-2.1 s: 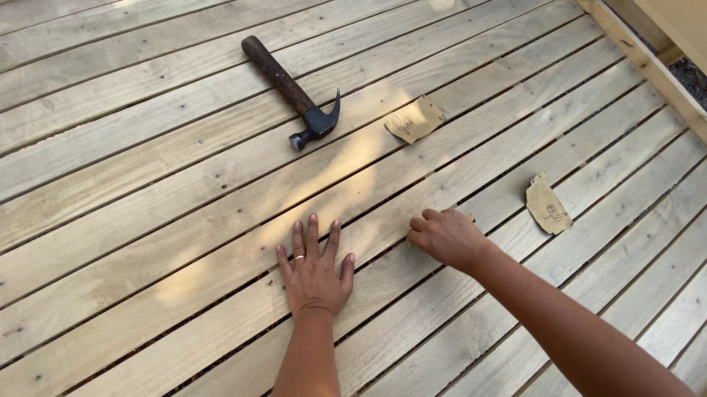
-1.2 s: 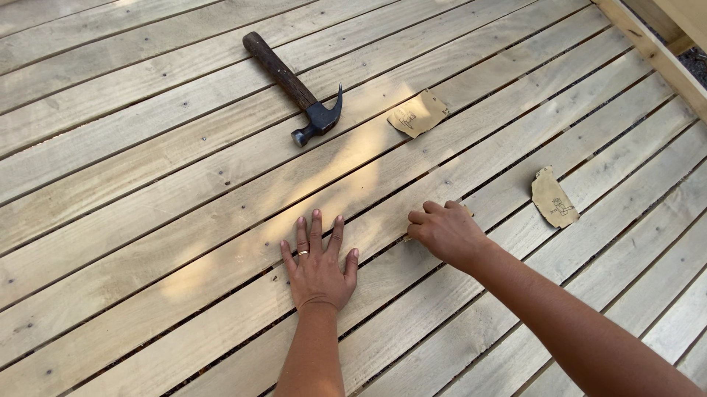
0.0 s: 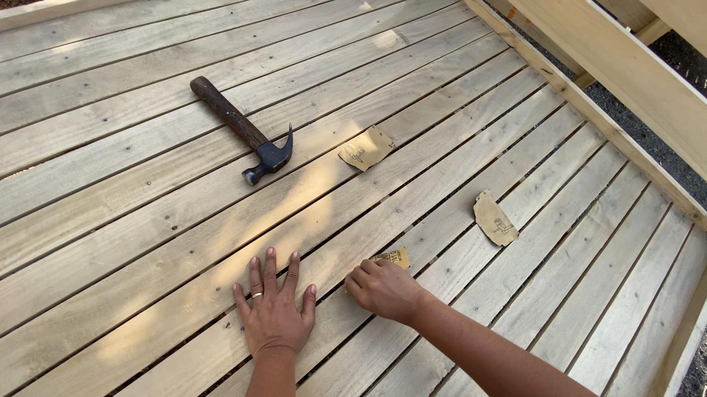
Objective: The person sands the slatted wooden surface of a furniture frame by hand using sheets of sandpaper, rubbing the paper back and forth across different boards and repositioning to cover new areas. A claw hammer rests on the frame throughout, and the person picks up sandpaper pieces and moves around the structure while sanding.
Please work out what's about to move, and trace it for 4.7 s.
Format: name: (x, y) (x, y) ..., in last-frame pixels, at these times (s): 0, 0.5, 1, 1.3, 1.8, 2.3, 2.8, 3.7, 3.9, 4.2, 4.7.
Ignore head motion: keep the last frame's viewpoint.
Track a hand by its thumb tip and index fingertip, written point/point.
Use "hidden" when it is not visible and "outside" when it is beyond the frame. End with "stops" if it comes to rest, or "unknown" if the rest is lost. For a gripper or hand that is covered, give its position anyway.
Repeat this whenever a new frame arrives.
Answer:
folded sandpaper, black with tan backing: (393, 260) (417, 245) (421, 242) (423, 239) (425, 233) hidden hidden (375, 269) (433, 246) (432, 238) (419, 239)
right hand: (364, 284)/(359, 273) (381, 278)/(373, 270) (390, 267)/(383, 263) (387, 266)/(382, 264) (389, 264)/(385, 262) (392, 262)/(390, 260) (394, 259)/(390, 258) (397, 268)/(382, 266) (394, 271)/(386, 265) (395, 270)/(390, 267) (389, 266)/(382, 269)

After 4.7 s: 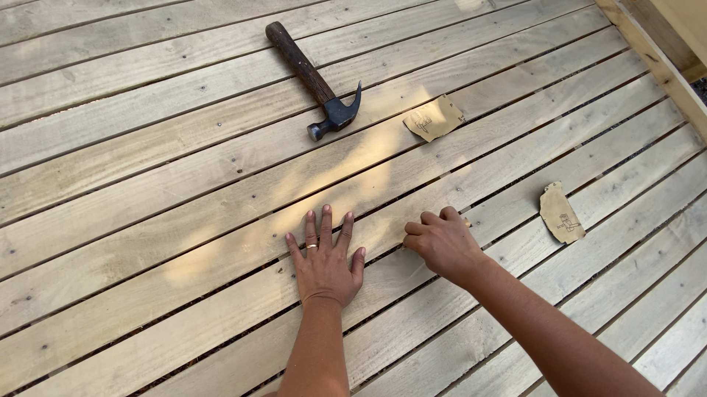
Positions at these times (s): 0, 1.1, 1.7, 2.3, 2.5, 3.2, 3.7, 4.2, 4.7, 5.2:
folded sandpaper, black with tan backing: (464, 223) (493, 216) (448, 238) (411, 246) (426, 242) (413, 248) (445, 233) (415, 249) (388, 259) (446, 235)
left hand: (360, 250)/(348, 215) (361, 250)/(349, 215) (360, 249)/(350, 216) (328, 244)/(317, 212) (331, 243)/(321, 212) stops
right hand: (428, 244)/(420, 246) (446, 236)/(431, 239) (411, 257)/(404, 260) (397, 257)/(384, 261) (402, 255)/(386, 257) (403, 256)/(390, 261) (419, 258)/(405, 257) (402, 260)/(394, 261) (418, 250)/(403, 253) (462, 240)/(459, 224)

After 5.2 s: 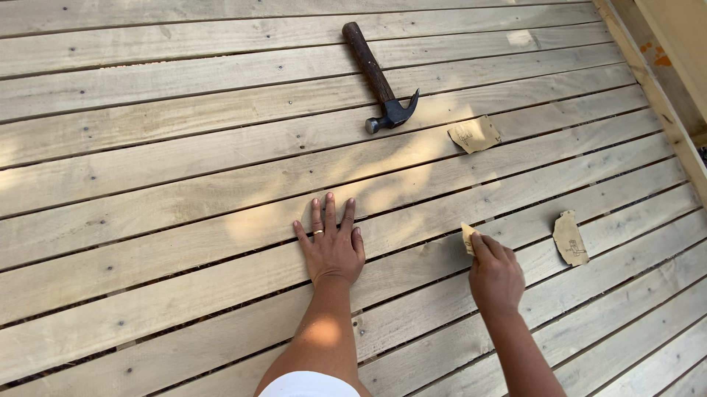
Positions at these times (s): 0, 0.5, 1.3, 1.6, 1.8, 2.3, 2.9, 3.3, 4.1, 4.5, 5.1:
folded sandpaper, black with tan backing: (470, 237) (404, 253) (509, 260) (460, 294) (456, 297) (500, 319) (506, 324) stops
worn tan sandpaper piece: (569, 238) (569, 238) (569, 238) (569, 238) (569, 238) (569, 238) (569, 238) (562, 243) (346, 205) (320, 226) (469, 187)
left hand: (356, 230)/(351, 200) (350, 230)/(345, 200) (334, 225)/(330, 195) (362, 206)/(344, 178) (439, 252)/(423, 259) (447, 291)/(456, 258) (505, 265)/(520, 248) (504, 280)/(519, 263) (321, 208)/(330, 194) (310, 247)/(315, 213) (460, 209)/(469, 185)
right hand: (471, 250)/(471, 235) (401, 270)/(399, 246) (490, 274)/(488, 250) (447, 284)/(449, 283) (439, 266)/(433, 265) (479, 289)/(501, 282) (455, 298)/(480, 298) (474, 300)/(503, 300) (484, 298)/(511, 298) (409, 249)/(431, 232) (424, 263)/(451, 248)

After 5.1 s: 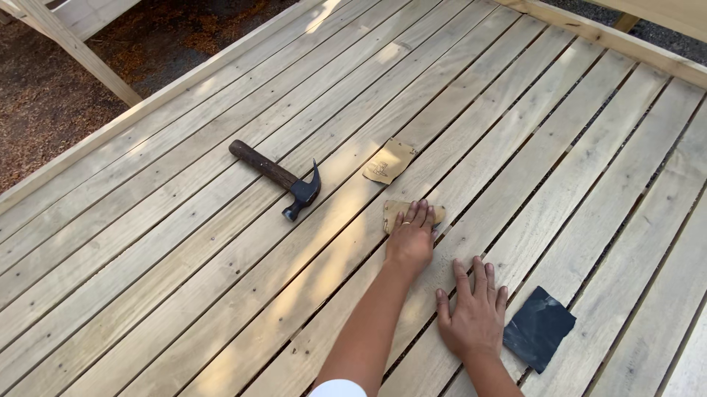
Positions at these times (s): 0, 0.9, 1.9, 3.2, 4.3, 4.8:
worn tan sandpaper piece: (412, 216) (431, 195) (342, 304) (446, 198) outside (267, 371)
left hand: (439, 224)/(436, 196) (447, 206)/(447, 183) (345, 327)/(352, 298) (461, 209)/(461, 186) outside/(296, 384) (322, 364)/(315, 337)
right hand: (441, 292)/(459, 262) (429, 291)/(444, 257) (423, 288)/(439, 254) (427, 292)/(444, 257) (387, 291)/(390, 264) (386, 289)/(393, 260)

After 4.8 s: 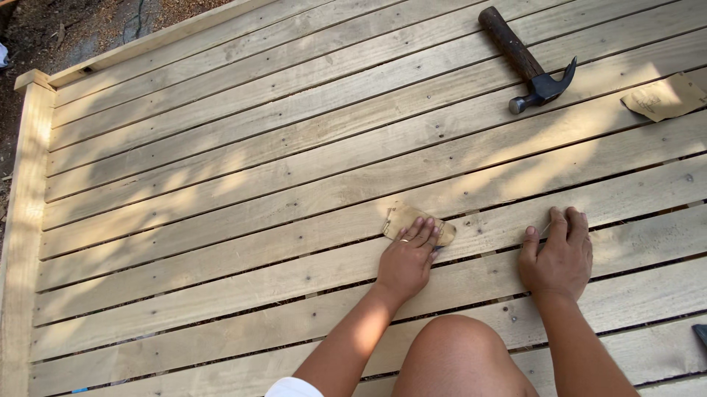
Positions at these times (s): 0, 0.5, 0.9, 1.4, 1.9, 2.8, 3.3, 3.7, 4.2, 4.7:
worn tan sandpaper piece: (418, 226) (311, 303) (382, 278) (356, 284) (347, 288) (341, 302) (360, 288) (305, 312) (435, 273) (435, 285)
left hand: (432, 256)/(435, 233) (324, 331)/(329, 302) (390, 307)/(398, 284) (363, 308)/(370, 284) (346, 304)/(356, 284) (343, 310)/(358, 291) (361, 302)/(375, 283) (307, 331)/(317, 303) (435, 312)/(451, 287) (440, 328)/(454, 300)
right hand: (532, 229)/(555, 208) (529, 230)/(555, 211) (530, 229)/(552, 208) (524, 231)/(549, 210) (522, 232)/(547, 210) stops

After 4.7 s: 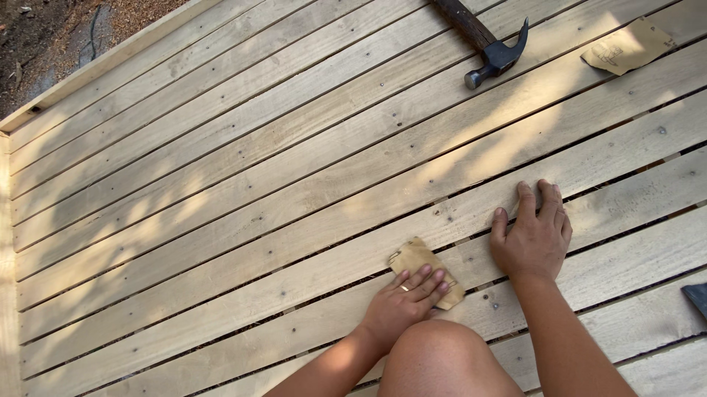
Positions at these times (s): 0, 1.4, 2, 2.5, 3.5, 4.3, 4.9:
claw hammer with dark wooden handle: (481, 36) (481, 36) (481, 36) (481, 36) (481, 36) (481, 36) (503, 106)
worn tan sandpaper piece: (425, 273) (237, 269) (428, 169) (391, 188) (296, 197) (335, 207) (347, 204)
left hand: (435, 317)/(446, 286) (262, 271)/(255, 249) (444, 196)/(449, 176) (411, 212)/(414, 191) (316, 204)/(311, 184) (366, 222)/(347, 198) (380, 218)/(360, 188)
right hand: (501, 211)/(525, 184) (503, 214)/(523, 189) (504, 216)/(522, 191) (496, 217)/(515, 193) (501, 216)/(523, 186) (493, 144)/(500, 103) (445, 154)/(458, 139)

